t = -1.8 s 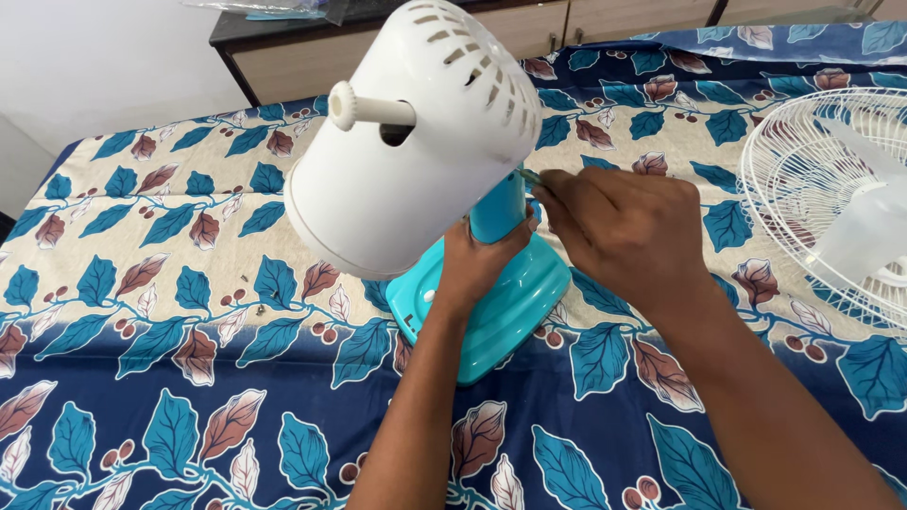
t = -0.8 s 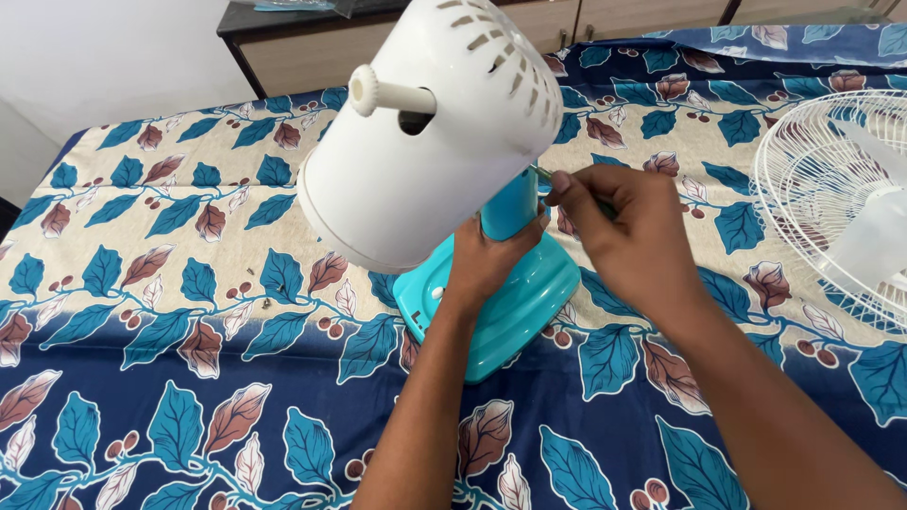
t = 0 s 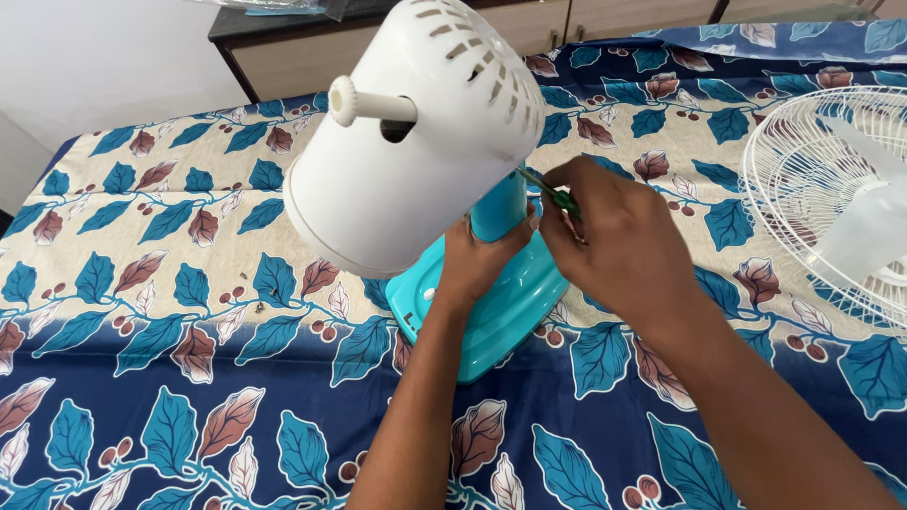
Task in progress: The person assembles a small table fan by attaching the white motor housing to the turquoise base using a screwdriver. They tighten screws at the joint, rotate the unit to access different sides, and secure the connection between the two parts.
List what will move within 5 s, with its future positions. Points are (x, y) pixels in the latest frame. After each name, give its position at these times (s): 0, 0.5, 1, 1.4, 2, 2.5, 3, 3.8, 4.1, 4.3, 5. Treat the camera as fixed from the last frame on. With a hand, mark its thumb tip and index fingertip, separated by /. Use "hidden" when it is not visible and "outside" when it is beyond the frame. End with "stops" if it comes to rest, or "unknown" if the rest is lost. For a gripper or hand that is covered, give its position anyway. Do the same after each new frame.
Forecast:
table fan with white motor housing and turquoise base: (459, 191) (456, 186) (457, 186) (458, 188) (460, 189) (455, 188) (461, 187) (500, 182) (517, 175) (520, 167) (588, 175)
green-handled screwdriver: (560, 197) (558, 198) (533, 180) (530, 180) (536, 174) (556, 203) (535, 179) (625, 214) stops
left hand: (533, 220)/(514, 193) (532, 218)/(522, 199) (535, 218)/(518, 197) (534, 221)/(517, 198) (535, 221)/(519, 199) (532, 219)/(518, 200) (535, 221)/(517, 195) (571, 182)/(497, 168) (561, 167)/(492, 170) (560, 179)/(503, 169) (603, 268)/(612, 196)
right hand: (545, 208)/(553, 188) (540, 193)/(538, 183) (544, 190)/(524, 206) (551, 187)/(529, 208) (551, 185)/(551, 172) (540, 192)/(538, 187) (543, 186)/(531, 202) (641, 208)/(627, 223) stops

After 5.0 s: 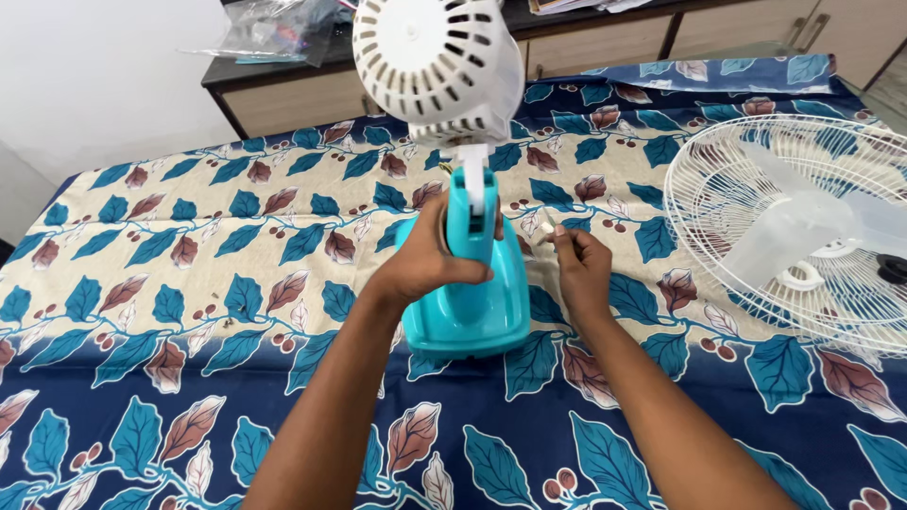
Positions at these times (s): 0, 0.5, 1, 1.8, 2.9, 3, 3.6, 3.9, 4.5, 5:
table fan with white motor housing and turquoise base: (472, 198) (465, 213) (471, 208) (464, 212) (433, 207) (435, 208) (431, 186) (468, 223) (435, 222) (468, 221)
green-handled screwdriver: (548, 237) (548, 236) hidden hidden (538, 269) (548, 267) (568, 252) (574, 248) (563, 247) (532, 271)
left hand: (487, 278)/(496, 216) (463, 303)/(494, 233) (500, 247)/(444, 205) (494, 256)/(437, 211) (448, 280)/(453, 224) (463, 268)/(449, 217) (458, 210)/(416, 165) (478, 215)/(457, 160) (458, 226)/(458, 184) (467, 227)/(461, 193)
right hand: (557, 230)/(546, 241) (556, 229)/(545, 243) (557, 228)/(541, 241) (548, 234)/(535, 245) (508, 266)/(509, 251) (524, 255)/(525, 248) (566, 239)/(560, 244) (556, 240)/(549, 242) (549, 245)/(548, 247) (456, 326)/(564, 218)

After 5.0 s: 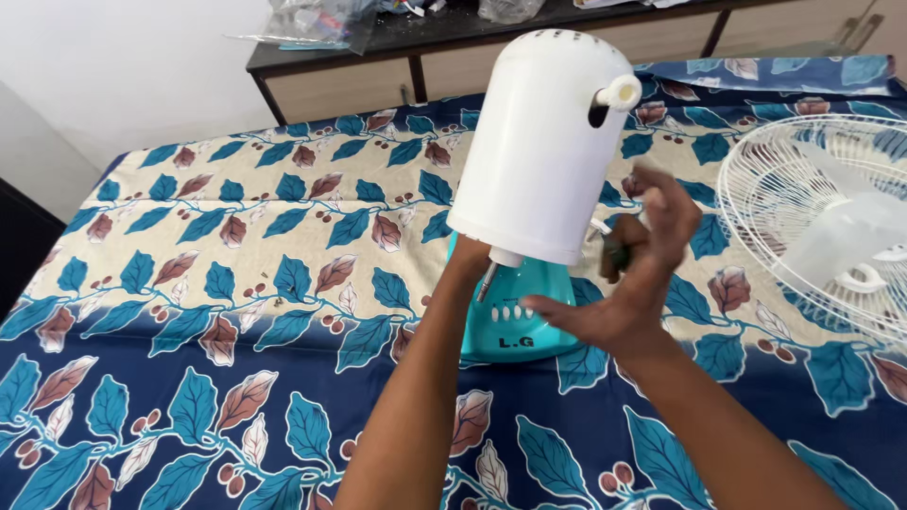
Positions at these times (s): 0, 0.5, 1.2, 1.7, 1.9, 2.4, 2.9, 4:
table fan with white motor housing and turquoise base: (520, 213) (501, 206) (492, 192) (490, 183) (487, 180) (486, 174) (488, 180) (487, 181)
green-handled screwdriver: (616, 252) (575, 195) outside outside outside outside outside hidden
left hand: (520, 218)/(513, 185) (527, 224)/(521, 187) (521, 230)/(509, 172) (520, 226)/(508, 167) (535, 218)/(495, 165) (513, 189)/(497, 188) (509, 191)/(495, 198) (512, 198)/(500, 194)
right hand: (532, 304)/(657, 202) (510, 259)/(492, 135) (481, 40)/outside (476, 24)/outside (475, 28)/outside (479, 21)/outside (483, 31)/outside (485, 29)/outside

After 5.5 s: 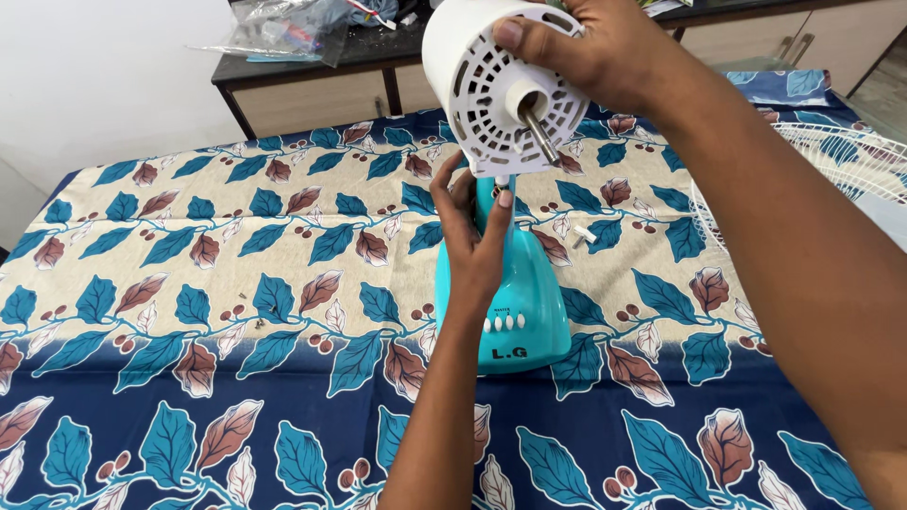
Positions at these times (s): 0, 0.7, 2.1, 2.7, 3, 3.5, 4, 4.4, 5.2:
table fan with white motor housing and turquoise base: (493, 190) (496, 193) (508, 198) (517, 187) (536, 170) (532, 178) (485, 208) (472, 186) (470, 332)
green-handled screwdriver: hidden hidden hidden (607, 161) (590, 239) (595, 231) (569, 257) (679, 179) (613, 255)
left hand: (503, 194)/(459, 153) (500, 202)/(451, 156) (594, 181)/(440, 125) (587, 121)/(479, 47) (589, 133)/(472, 46) (576, 155)/(453, 97) (499, 152)/(340, 141) (371, 243)/(240, 271) (377, 411)/(328, 421)
right hand: (503, 42)/(507, 39) (505, 48)/(511, 51) (502, 66)/(495, 56) (580, 160)/(590, 154) (589, 242)/(588, 229) (579, 234)/(588, 226) (533, 270)/(548, 234) (626, 226)/(658, 160) (602, 302)/(610, 207)

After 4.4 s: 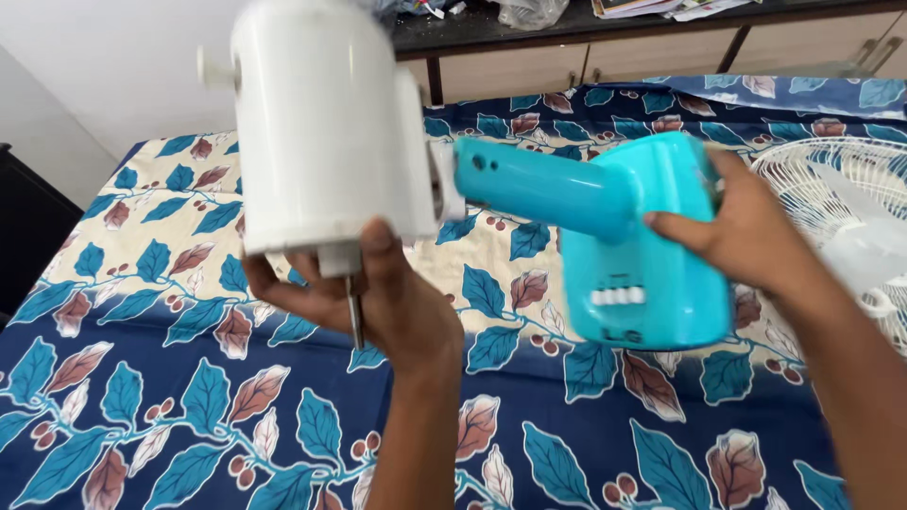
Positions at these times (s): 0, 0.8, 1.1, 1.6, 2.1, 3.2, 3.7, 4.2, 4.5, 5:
table fan with white motor housing and turquoise base: (489, 176) (480, 322) (478, 326) (490, 312) (477, 344) (474, 308) (460, 285) (452, 288) (454, 288) (453, 298)
green-handled screwdriver: (711, 181) (634, 256) (628, 253) (655, 245) (676, 239) (676, 169) (463, 229) (421, 219) (448, 231) (448, 254)
small white knob screw: (611, 234) (611, 234) (611, 234) (611, 234) (611, 234) (635, 165) (527, 202) (415, 240) stops
left hand: (378, 226)/(257, 245) (383, 389)/(338, 395) (399, 426)/(318, 402) (464, 365)/(457, 290) (448, 381)/(439, 316) (441, 347)/(432, 307) (431, 325)/(415, 285) (433, 326)/(415, 286) (435, 325)/(414, 288) (437, 325)/(415, 293)
right hand: (649, 227)/(692, 160) (617, 304)/(636, 206) (605, 297)/(625, 210) (591, 260)/(584, 249) (646, 233)/(646, 221) (636, 204)/(632, 189) (483, 235)/(465, 227) (443, 240)/(427, 214) (447, 248)/(426, 229) (437, 280)/(435, 265)

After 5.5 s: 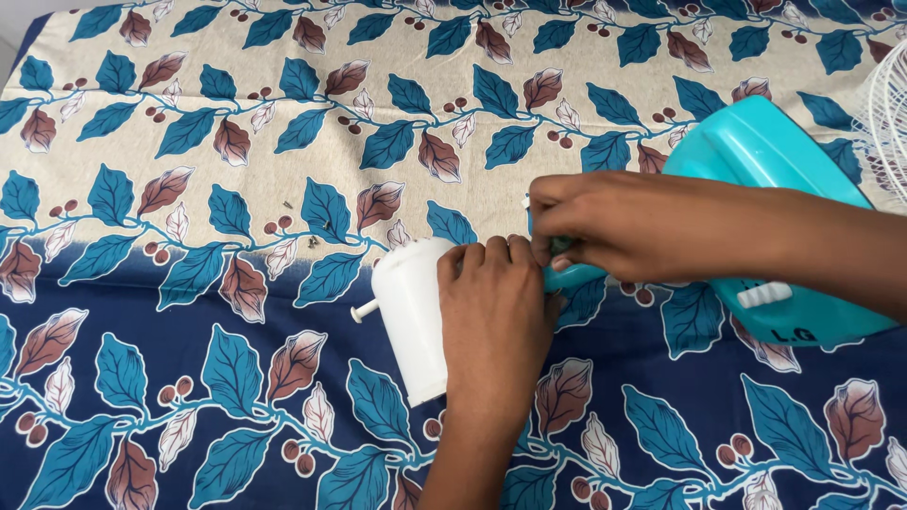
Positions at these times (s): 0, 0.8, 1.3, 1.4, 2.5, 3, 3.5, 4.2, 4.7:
table fan with white motor housing and turquoise base: (567, 275) (569, 270) (568, 273) (568, 271) (578, 264) (577, 244) (557, 242) (544, 248) (588, 258)
green-handled screwdriver: (558, 248) (547, 259) (542, 261) (540, 261) (460, 224) (463, 226) (466, 242) (462, 232) (464, 227)
small white knob screw: (529, 203) hidden hidden hidden (526, 192) (567, 231) (570, 262) (544, 264) (547, 273)
left hand: (556, 300)/(523, 263) (548, 296)/(521, 260) (549, 294)/(531, 248) (561, 289)/(535, 251) (453, 235)/(457, 200) (444, 233)/(451, 200) (448, 235)/(449, 205) (445, 236)/(450, 207) (457, 235)/(457, 217)
right hand: (554, 269)/(546, 257) (559, 251)/(555, 218) (549, 263)/(567, 228) (540, 264)/(563, 224) (528, 217)/(517, 189) (608, 231)/(562, 223) (614, 265)/(571, 258) (624, 290)/(599, 269) (549, 285)/(523, 252)

